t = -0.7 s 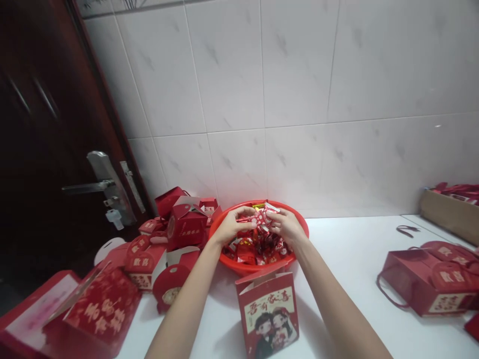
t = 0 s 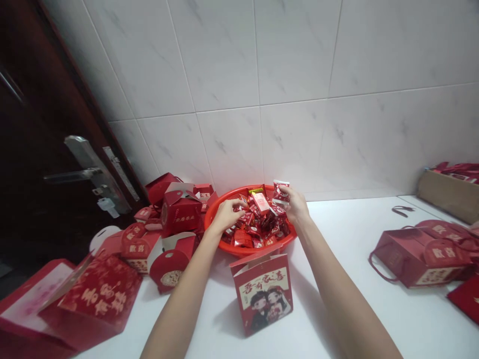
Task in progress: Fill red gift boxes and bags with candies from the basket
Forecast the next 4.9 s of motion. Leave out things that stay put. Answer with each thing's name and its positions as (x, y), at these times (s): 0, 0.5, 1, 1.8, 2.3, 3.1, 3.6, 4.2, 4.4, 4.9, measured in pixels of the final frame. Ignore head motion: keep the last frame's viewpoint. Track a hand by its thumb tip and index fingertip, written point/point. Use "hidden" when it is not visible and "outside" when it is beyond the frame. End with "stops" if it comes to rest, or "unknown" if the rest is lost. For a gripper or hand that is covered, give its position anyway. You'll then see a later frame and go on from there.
bunch of red and white wrapped candies: (281, 194) (289, 197) (292, 195) (291, 195) (289, 196) (279, 198) stops
left hand: (243, 213)/(247, 208) (270, 216)/(280, 206) (253, 195)/(264, 192) (241, 197)/(246, 197) (238, 227)/(242, 211) (261, 197)/(272, 189) (264, 198)/(263, 185) (250, 208)/(250, 214) (247, 223)/(245, 223) (247, 210)/(252, 204)
right hand: (278, 187)/(279, 186) (289, 186)/(292, 187) (290, 187)/(291, 186) (289, 190)/(291, 187) (286, 190)/(289, 188) (276, 188)/(277, 191) (271, 193)/(272, 191) (275, 191)/(278, 192) stops

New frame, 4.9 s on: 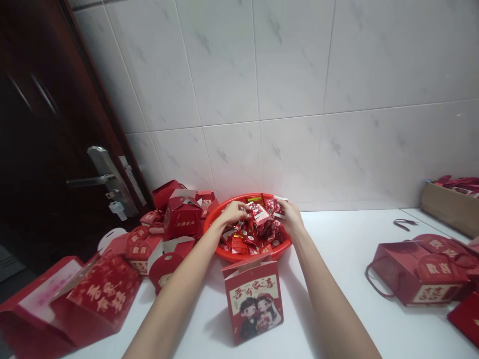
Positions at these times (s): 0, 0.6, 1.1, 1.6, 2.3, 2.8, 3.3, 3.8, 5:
left hand: (246, 218)/(251, 213) (258, 208)/(255, 202) (250, 202)/(252, 204) (245, 232)/(245, 221) (249, 225)/(248, 223) (258, 206)/(255, 205) (257, 202)/(253, 206) (257, 202)/(255, 205) (236, 286)/(235, 296)

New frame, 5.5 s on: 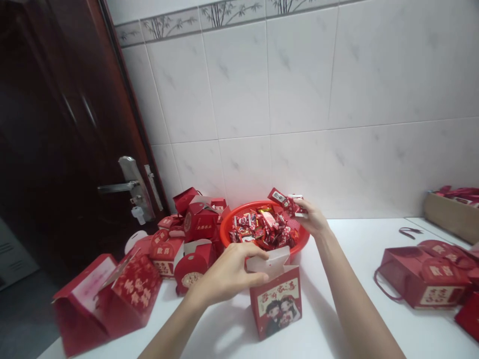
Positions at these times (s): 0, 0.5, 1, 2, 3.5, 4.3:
red gift box with cartoon wedding couple: (275, 299) (286, 302) (282, 308) (287, 307) (286, 311) (276, 309)
bunch of red and white wrapped candies: (289, 204) (310, 255) (302, 272) (298, 262) (280, 305) hidden
left hand: (267, 277)/(270, 263) (282, 322)/(288, 268) (283, 318)/(289, 289) (285, 319)/(296, 291) (280, 326)/(299, 276) (257, 260)/(270, 263)
right hand: (291, 199)/(288, 197) (311, 271)/(309, 266) (300, 281)/(306, 283) (295, 280)/(285, 270) (287, 283)/(282, 276) (295, 321)/(274, 296)

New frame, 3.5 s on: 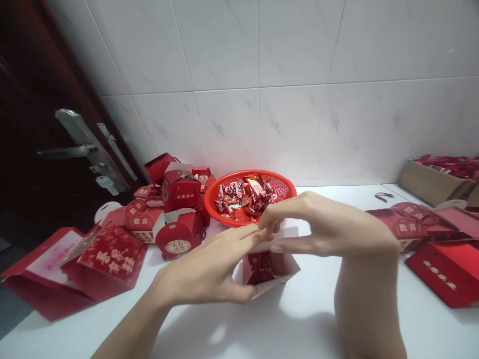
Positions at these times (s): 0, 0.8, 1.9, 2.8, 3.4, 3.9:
red gift box with cartoon wedding couple: (268, 269) (257, 286) (264, 259) (267, 279) (280, 283) (283, 286)
left hand: (261, 286)/(282, 242) (239, 229)/(254, 230) (248, 216)/(250, 192) (251, 244)/(264, 220) (258, 246)/(262, 244) (269, 250)/(263, 252)
right hand: (269, 251)/(265, 244) (276, 280)/(257, 258) (278, 263)/(268, 246) (277, 266)/(280, 248) (291, 248)/(288, 239) (294, 249)/(288, 242)

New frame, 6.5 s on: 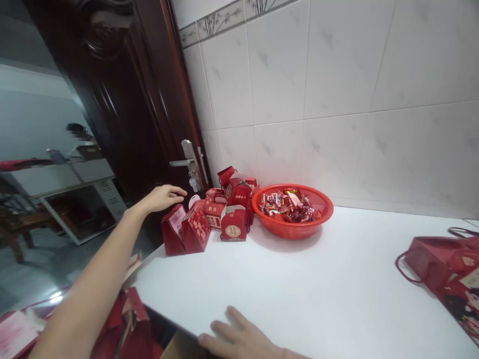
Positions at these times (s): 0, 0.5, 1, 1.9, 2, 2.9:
red floral gift box with gold characters: (197, 228) (197, 228) (197, 228) (218, 250) (248, 257) (279, 252)
right hand: outside/(202, 351) outside outside (246, 280)/(256, 251) (260, 278)/(265, 242) (290, 273)/(290, 239)

